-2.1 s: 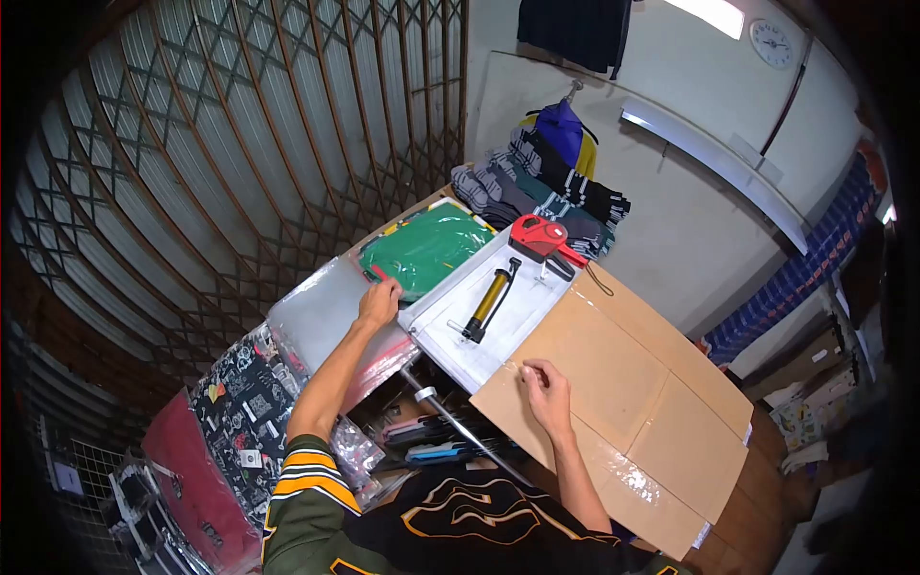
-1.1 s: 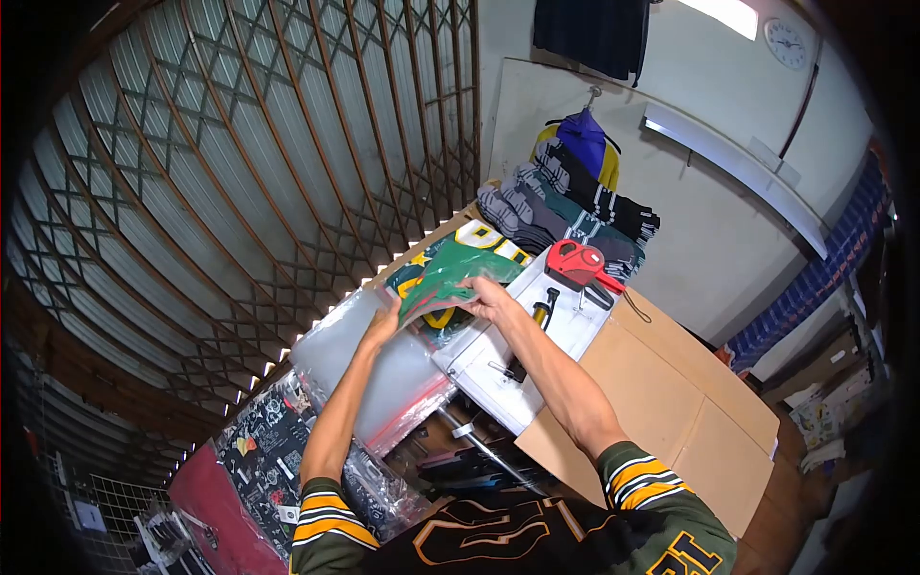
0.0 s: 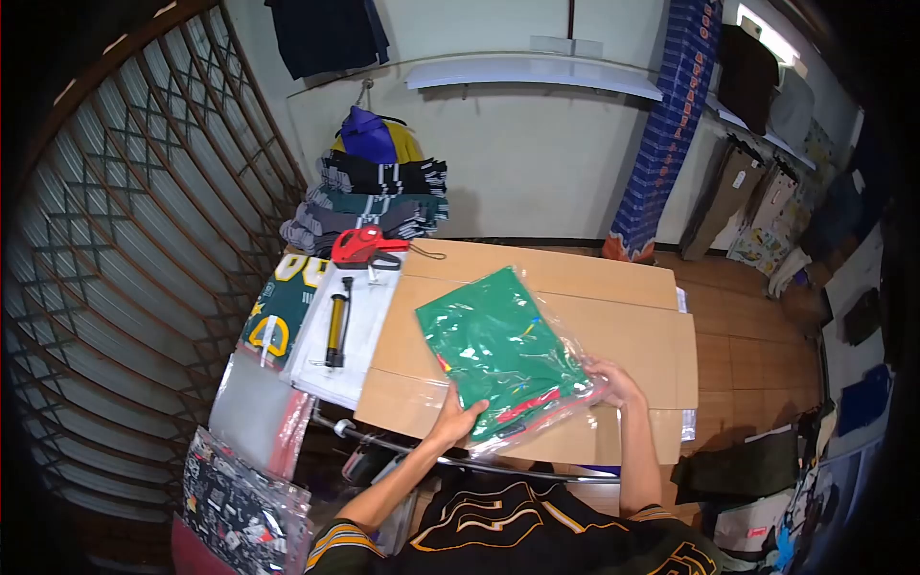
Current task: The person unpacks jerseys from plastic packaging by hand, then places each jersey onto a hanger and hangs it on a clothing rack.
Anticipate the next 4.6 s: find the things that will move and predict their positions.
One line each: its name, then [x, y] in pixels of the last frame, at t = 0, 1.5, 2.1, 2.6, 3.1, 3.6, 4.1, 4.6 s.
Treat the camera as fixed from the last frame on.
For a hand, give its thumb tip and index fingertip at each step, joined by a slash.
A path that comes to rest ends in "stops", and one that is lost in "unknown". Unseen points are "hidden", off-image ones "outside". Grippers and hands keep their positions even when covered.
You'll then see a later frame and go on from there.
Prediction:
green jersey with red collar: [499, 352] [535, 354] [536, 354] [539, 353] [539, 353] [541, 353] [547, 352] [551, 352]
clear plastic bag: [507, 359] [543, 359] [543, 357] [547, 356] [546, 356] [548, 355] [554, 356] [558, 355]
left hand: [487, 400]/[468, 375] [613, 369]/[608, 355] [606, 364]/[602, 357] [613, 368]/[609, 358] [618, 364]/[613, 363] [616, 361]/[611, 361] [610, 382]/[607, 371] [607, 395]/[601, 379]
right hand: [585, 364]/[574, 355] [615, 361]/[612, 363] [617, 364]/[613, 365] [621, 361]/[618, 363] [618, 360]/[616, 362] [622, 359]/[621, 362] [617, 371]/[624, 359] [614, 377]/[629, 353]

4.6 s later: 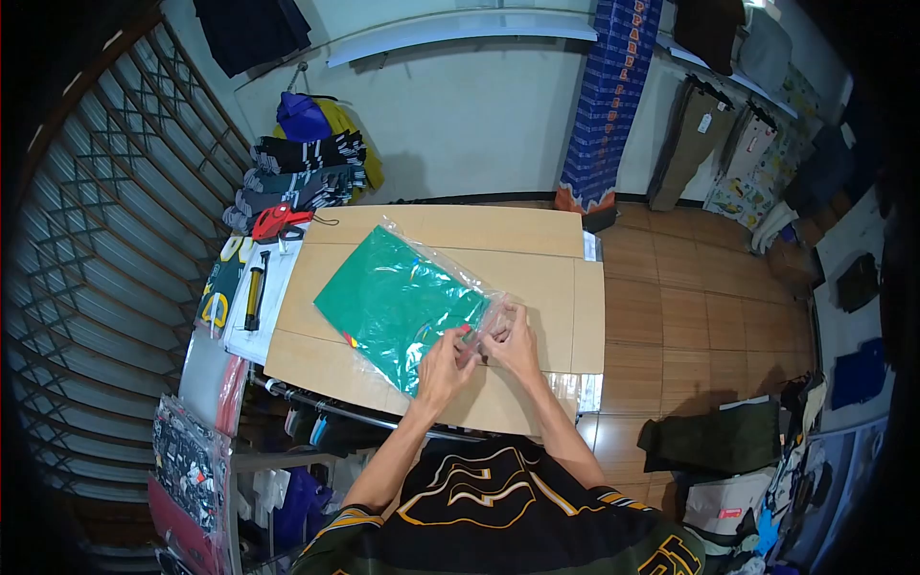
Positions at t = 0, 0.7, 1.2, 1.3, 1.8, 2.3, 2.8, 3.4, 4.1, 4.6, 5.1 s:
green jersey with red collar: [400, 306] [401, 300] [402, 297] [402, 297] [403, 302] [410, 303] [451, 305] [448, 304] [497, 303] [501, 304] [513, 277]
clear plastic bag: [408, 309] [407, 304] [404, 303] [403, 302] [405, 307] [410, 311] [452, 313] [445, 307] [444, 307] [412, 315] [271, 315]
left hand: [472, 353]/[462, 335] [455, 350]/[442, 335] [436, 352]/[423, 340] [436, 354]/[421, 342] [443, 379]/[431, 367] [431, 353]/[416, 343] [372, 310]/[360, 299] [365, 288]/[362, 295] [358, 289]/[357, 297] [321, 278]/[318, 284] [198, 274]/[197, 275]
right hand: [485, 333]/[507, 307] [484, 335]/[508, 305] [482, 340]/[507, 306] [480, 340]/[506, 306] [478, 346]/[497, 310] [494, 336]/[499, 322] [542, 303]/[539, 300] [511, 299]/[524, 305] [576, 293]/[580, 300] [532, 300]/[552, 276] [523, 301]/[550, 277]

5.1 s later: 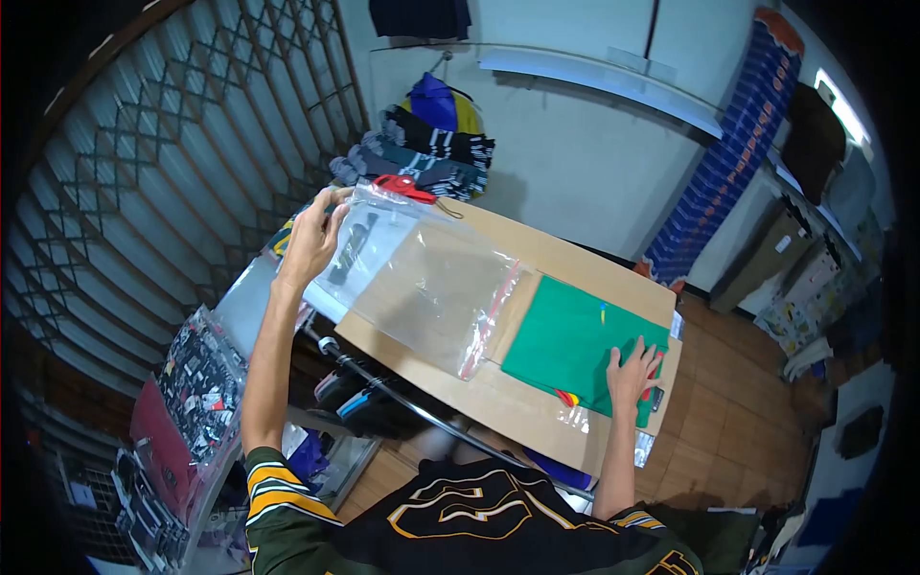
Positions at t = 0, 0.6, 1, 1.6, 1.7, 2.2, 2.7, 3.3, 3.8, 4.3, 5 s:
clear plastic bag: [417, 280] [271, 323] [263, 309] [263, 289] [260, 292] [260, 310] [244, 294] [245, 299] [260, 312] stops
left hand: [345, 206]/[341, 206] [225, 298]/[222, 290] [182, 311]/[180, 314] [195, 280]/[203, 279] [201, 286]/[208, 284] [214, 313]/[214, 313] [278, 341]/[269, 331] [287, 360]/[279, 335] [268, 351]/[265, 324] [336, 481]/[335, 456] [533, 548]/[539, 521]
right hand: [616, 352]/[643, 340] [306, 257]/[315, 228] [280, 216]/[282, 217] [265, 216]/[271, 215] [259, 225]/[267, 213] [254, 335]/[251, 319] [271, 308]/[265, 299] [279, 323]/[279, 304] [302, 359]/[303, 342] [398, 460]/[405, 453] [560, 556]/[568, 550]

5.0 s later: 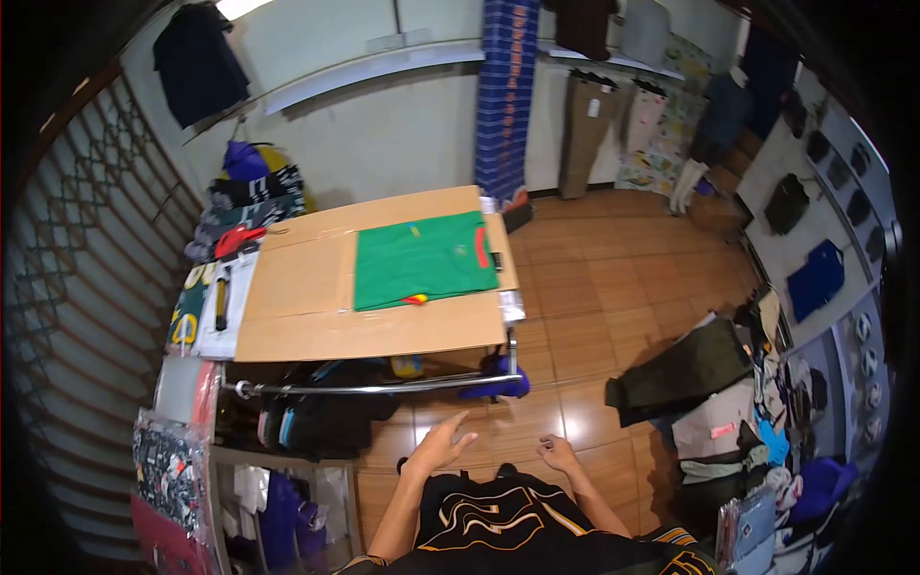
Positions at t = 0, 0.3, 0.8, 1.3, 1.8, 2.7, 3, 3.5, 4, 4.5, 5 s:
green jersey with red collar: [424, 260] [424, 260] [424, 260] [424, 260] [424, 260] [424, 260] [416, 278] [411, 290] [388, 292] [388, 279] [404, 274]
left hand: [475, 436]/[465, 412] [535, 377]/[529, 355] [501, 252]/[469, 239] [498, 249]/[464, 243] [498, 250]/[469, 244] [495, 223]/[473, 229] [492, 234]/[469, 242] [489, 242]/[467, 250] [434, 284]/[420, 298] [408, 297]/[387, 303] [375, 298]/[356, 316]
right hand: [535, 447]/[541, 439] [594, 432]/[599, 426] [611, 355]/[613, 351] [595, 284]/[596, 281] [545, 227]/[540, 226] [444, 200]/[433, 199] [407, 230]/[394, 230] [379, 261]/[369, 261] [384, 223]/[379, 221] [412, 214]/[407, 209] [456, 226]/[451, 220]

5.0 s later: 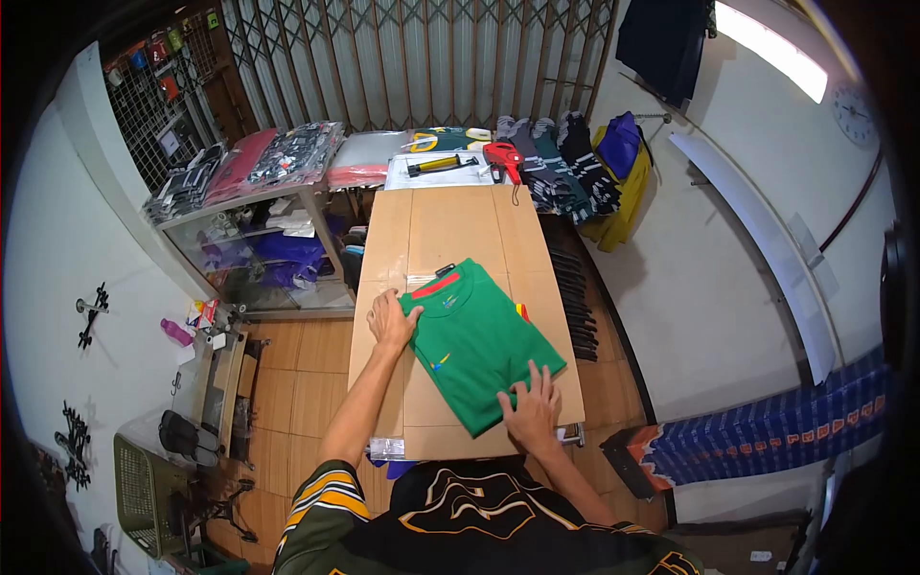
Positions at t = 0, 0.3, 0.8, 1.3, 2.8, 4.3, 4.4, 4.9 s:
green jersey with red collar: [479, 344] [469, 353] [468, 356] [471, 362] outside [468, 367] [461, 364] [458, 366]
left hand: [419, 309]/[396, 291] [428, 300]/[409, 284] [411, 301]/[407, 289] [409, 304]/[410, 297] outside [333, 269]/[327, 267] [359, 279]/[347, 267] [425, 324]/[391, 298]
right hand: [503, 395]/[517, 389] [467, 424]/[479, 413] [500, 295]/[508, 282] [505, 299]/[507, 291] outside [570, 255]/[594, 262] [551, 266]/[565, 260] [486, 315]/[508, 286]

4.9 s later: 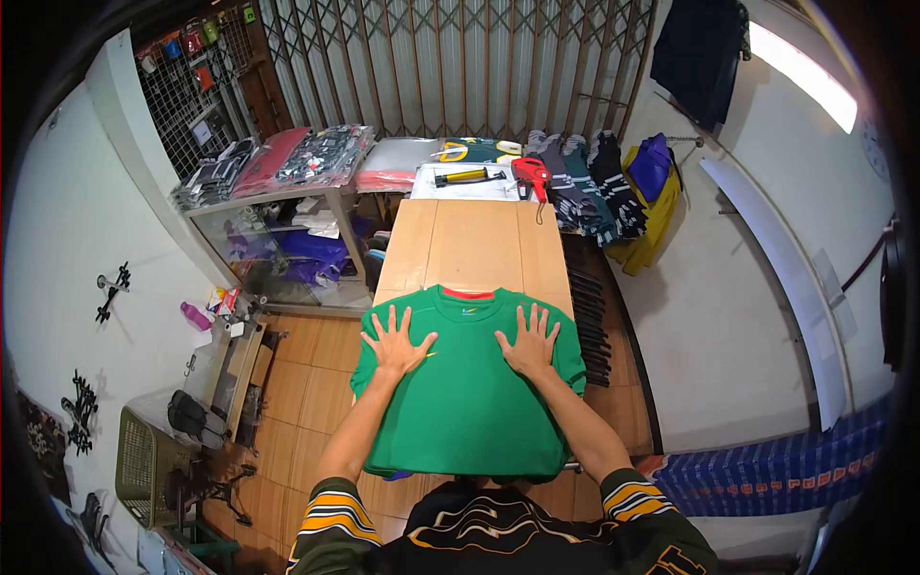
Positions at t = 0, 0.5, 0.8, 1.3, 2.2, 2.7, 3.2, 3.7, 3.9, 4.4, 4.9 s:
black clothes hanger: hidden hidden hidden hidden [571, 376] [571, 376] [569, 384] [617, 402] [645, 422] [621, 505] [557, 484]
left hand: [436, 337]/[405, 308] [435, 315]/[407, 290] [446, 367]/[427, 339] [409, 419]/[385, 393] [642, 418]/[635, 398] [592, 372]/[581, 384] [562, 379]/[563, 385] [625, 409]/[617, 411] [631, 455]/[621, 447] [563, 550]/[562, 532] [492, 531]/[492, 518]
right hand: [497, 334]/[523, 307] [499, 315]/[524, 289] [483, 369]/[507, 338] [527, 433]/[556, 404] [627, 418]/[622, 419] [598, 388]/[590, 394] [599, 382]/[588, 389] [658, 395]/[646, 397] [697, 419]/[687, 418] [694, 456]/[681, 454] [621, 454]/[610, 463]

